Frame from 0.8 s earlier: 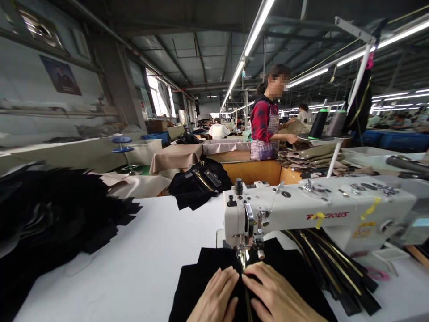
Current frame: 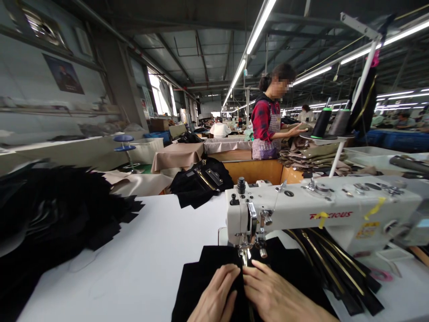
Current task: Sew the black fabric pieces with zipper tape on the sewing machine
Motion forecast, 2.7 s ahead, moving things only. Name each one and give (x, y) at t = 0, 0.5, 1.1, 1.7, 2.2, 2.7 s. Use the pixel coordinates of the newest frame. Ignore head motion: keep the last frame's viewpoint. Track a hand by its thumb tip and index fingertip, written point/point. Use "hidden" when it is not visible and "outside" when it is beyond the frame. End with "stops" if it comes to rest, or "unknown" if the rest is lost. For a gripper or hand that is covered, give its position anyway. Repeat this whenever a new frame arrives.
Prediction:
right hand: (251, 305)/(241, 296) (259, 299)/(244, 295) (259, 301)/(244, 296) (259, 301)/(245, 296) (260, 298)/(243, 291) (257, 291)/(241, 285)

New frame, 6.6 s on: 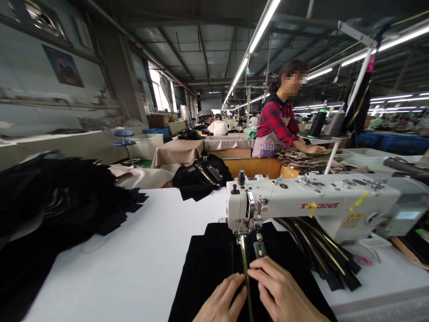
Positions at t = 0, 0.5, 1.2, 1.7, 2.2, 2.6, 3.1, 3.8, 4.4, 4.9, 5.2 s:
plain black fabric panel: (206, 277) (208, 269) (210, 258) (210, 256) (210, 252) (211, 246) (212, 245) (211, 242) stops
black fabric panel with gold zipper: (279, 276) (276, 268) (275, 263) (273, 260) (272, 257) (272, 251) (272, 250) (270, 244) stops
left hand: (250, 321)/(250, 292) (247, 307)/(245, 289) (227, 298)/(247, 265) (220, 296)/(245, 261) (223, 290)/(243, 267) (220, 279)/(244, 259) (218, 278)/(242, 262) (221, 263)/(240, 253) (227, 264)/(241, 265) (226, 257)/(239, 255) (222, 264)/(240, 261)
right hand: (265, 283)/(247, 280) (258, 276)/(242, 263) (254, 260)/(242, 248) (255, 257)/(240, 248) (253, 252)/(242, 249) (251, 251)/(241, 243) (252, 256)/(243, 254) (253, 257)/(239, 258) (255, 250)/(247, 255) (243, 254)/(239, 259) (243, 253)/(240, 258)

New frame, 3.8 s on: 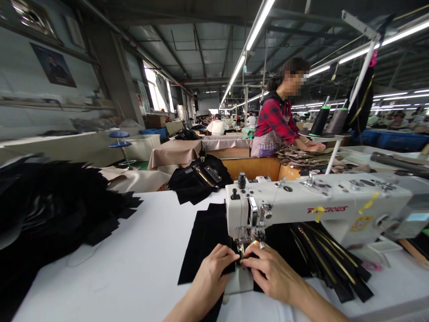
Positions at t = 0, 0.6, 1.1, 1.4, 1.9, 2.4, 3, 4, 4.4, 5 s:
black fabric panel with gold zipper: (273, 252) (273, 251) (274, 250) (274, 251) (273, 250) (273, 249) (273, 245) stops
left hand: (221, 273)/(241, 262) (228, 276)/(243, 276) (226, 267)/(240, 265) (222, 275)/(241, 271) (230, 271)/(240, 277) (229, 274)/(243, 276) (226, 270)/(243, 267) (232, 256)/(238, 257) (225, 266)/(241, 265) (233, 266)/(241, 272)
right hand: (255, 267)/(241, 268) (258, 259)/(249, 265) (245, 263)/(241, 269) (244, 262)/(241, 268) (258, 252)/(251, 258) (253, 263)/(246, 266) (252, 259)/(241, 259) (244, 258)/(242, 262) (243, 255)/(241, 261) (257, 246)/(250, 249)

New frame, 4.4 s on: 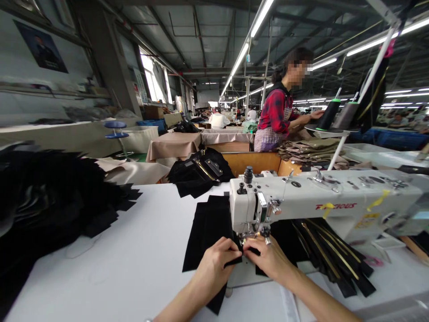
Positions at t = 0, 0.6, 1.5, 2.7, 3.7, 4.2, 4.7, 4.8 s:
left hand: (227, 260)/(243, 259) (235, 261)/(244, 266) (234, 255)/(243, 257) (230, 262)/(242, 266) (235, 256)/(246, 257) (237, 254)/(247, 253) stops
right hand: (246, 249)/(243, 255) (260, 240)/(253, 244) (251, 251)/(246, 252) (259, 245)/(251, 250) (257, 246)/(251, 246) (257, 245)/(254, 249) (260, 241)/(256, 246) (263, 238)/(257, 243)

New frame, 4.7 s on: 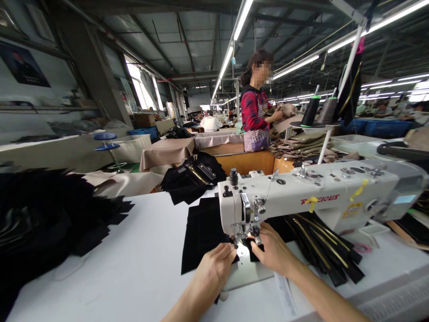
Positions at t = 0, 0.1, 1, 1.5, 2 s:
plain black fabric panel: (205, 238) (205, 239) (191, 242) (183, 260) (189, 260)
black fabric panel with gold zipper: (268, 232) (268, 231) (220, 215) (216, 219) (217, 219)
left hand: (229, 255)/(240, 255) (231, 256)/(240, 256) (211, 254)/(219, 238) (212, 255)/(220, 254) (196, 206)/(192, 206)
right hand: (254, 241)/(250, 247) (257, 237)/(251, 243) (250, 244)/(246, 246) (250, 246)/(244, 243) (250, 243)/(244, 238)

